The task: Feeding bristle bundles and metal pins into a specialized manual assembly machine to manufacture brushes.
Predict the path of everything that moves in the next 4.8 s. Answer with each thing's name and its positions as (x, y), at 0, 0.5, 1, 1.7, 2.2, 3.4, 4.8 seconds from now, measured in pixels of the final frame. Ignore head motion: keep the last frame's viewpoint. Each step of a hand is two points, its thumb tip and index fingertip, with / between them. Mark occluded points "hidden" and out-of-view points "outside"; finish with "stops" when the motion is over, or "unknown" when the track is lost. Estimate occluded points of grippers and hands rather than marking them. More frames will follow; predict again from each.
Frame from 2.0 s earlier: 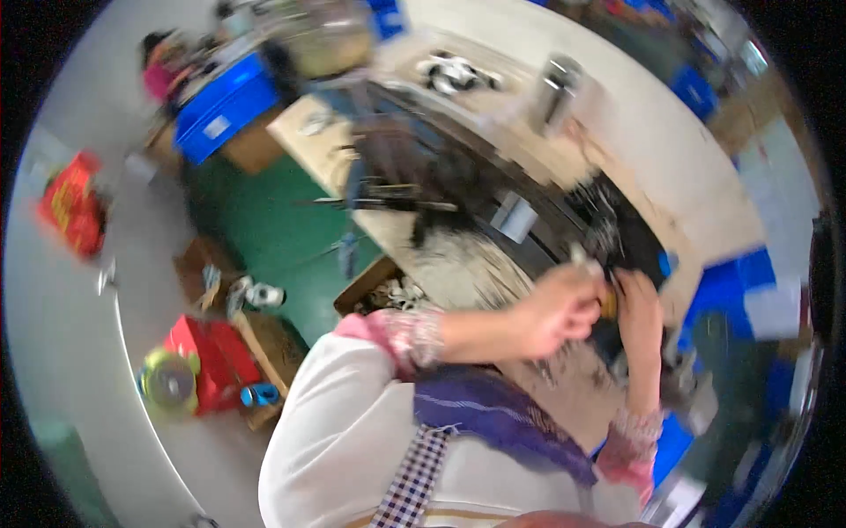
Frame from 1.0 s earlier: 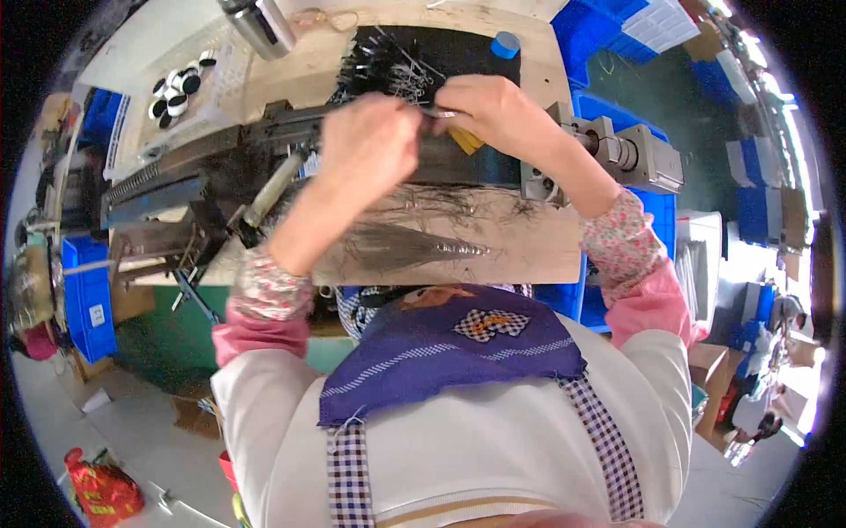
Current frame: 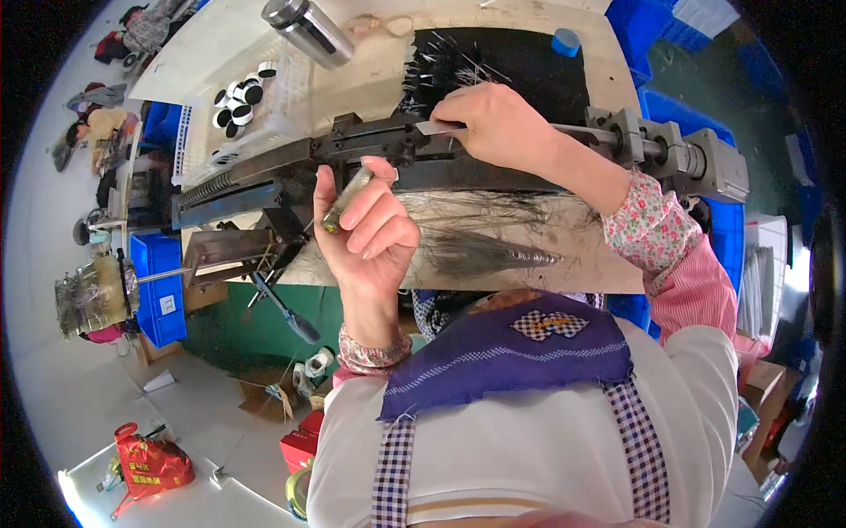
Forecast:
small yellow bristle tray: (537, 143) (537, 143) (537, 143) (535, 151) (548, 233) (451, 121) (454, 126)
small flat metal comb: (438, 127) (438, 129) (524, 209) hidden hidden hidden (460, 109)
silver clamp lever handle: (348, 198) (367, 193) (444, 194) stops
thin metal wire pin: (446, 116) (468, 120) (491, 125) stops
black bristle bundle: hidden hidden (330, 224) (370, 209) hidden (430, 130) (449, 129)
left hand: (322, 169)/(367, 160) (350, 164)/(405, 155) (342, 230)/(361, 242) (383, 208)/(404, 216) (468, 125)/(487, 146) (412, 136)/(481, 115) (395, 133)/(469, 115)
right hand: (449, 130)/(442, 119) (452, 133)/(443, 121) (526, 206)/(513, 184) (537, 142)/(542, 132) (563, 225)/(558, 212) (484, 152)/(452, 134) (487, 111)/(472, 105)

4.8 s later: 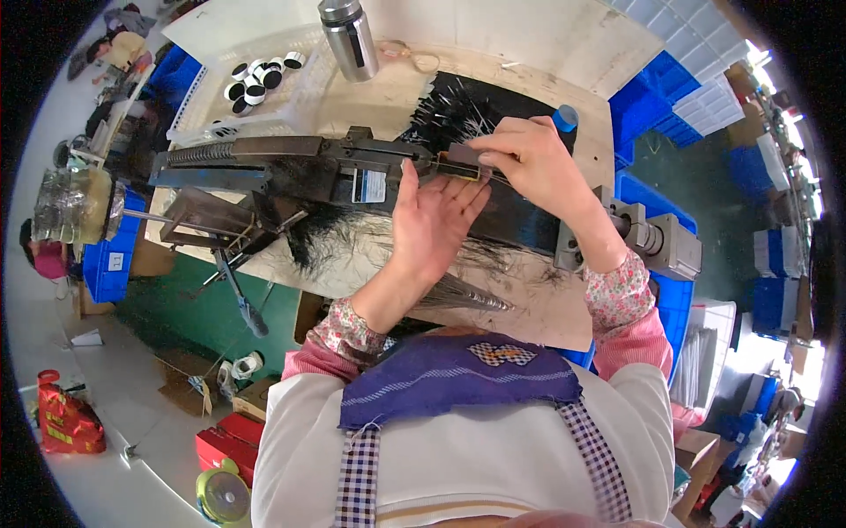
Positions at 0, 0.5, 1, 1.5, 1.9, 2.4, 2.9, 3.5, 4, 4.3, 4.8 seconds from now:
small yellow bristle tray: (457, 166) (456, 166) (459, 177) (497, 209) stops
small flat metal comb: (465, 153) (470, 154) (487, 225) (496, 270) (507, 272) (556, 245) (510, 181) (488, 216) (518, 180) (524, 188) (467, 157)
silver clamp lever handle: (426, 224) (426, 224) (426, 224) (426, 224) (426, 224) (426, 224) (429, 218) (356, 208) (356, 208) (356, 208) (383, 212)
blue-grip lever: (251, 317) (251, 317) (251, 317) (251, 317) (201, 314) (288, 314) (288, 314) (247, 278) (256, 314) stops
thin metal wire pin: (485, 175) (485, 175) (485, 175) (485, 175) (485, 175) (485, 175) (477, 176) (466, 177) (504, 186) hidden hidden
black bristle bundle: (452, 168) (456, 167) (463, 172) (474, 178) (474, 178) (474, 178) (474, 178) (474, 178) (499, 187) hidden hidden
left hand: (404, 157)/(470, 161) (393, 163)/(451, 171) (418, 155)/(455, 169) (426, 282)/(448, 243) (215, 310)/(177, 302) (482, 266)/(477, 206) (432, 245)/(442, 249) (252, 260)/(274, 250) (512, 198)/(507, 208) (504, 210)/(494, 212) (393, 168)/(401, 153)
right hand: (488, 162)/(477, 153) (490, 177)/(492, 157) (491, 197)/(494, 178) (503, 281)/(505, 265) (503, 281)/(509, 268) (547, 252)/(557, 244) (532, 189)/(518, 173) (510, 221)/(505, 210) (521, 193)/(526, 174) (520, 208)/(524, 183) (452, 164)/(453, 148)

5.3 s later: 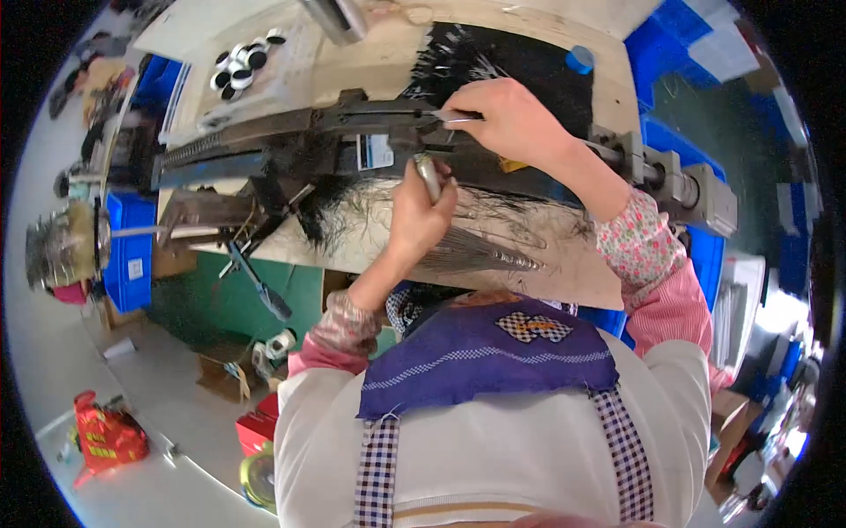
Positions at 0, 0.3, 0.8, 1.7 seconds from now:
small yellow bristle tray: (512, 164) (522, 161) (548, 224) (492, 119)
small flat metal comb: (455, 116) (514, 194) (567, 216) (507, 91)
thin metal wire pin: (431, 114) (481, 135) stops
black bristle bundle: hidden (301, 198) (324, 186) (480, 115)
left hand: (460, 178)/(441, 168) (293, 205)/(322, 208) (330, 197)/(346, 197) (481, 125)/(499, 144)
right hand: (455, 122)/(450, 108) (524, 180)/(505, 160) (556, 216)/(567, 206) (501, 111)/(494, 105)

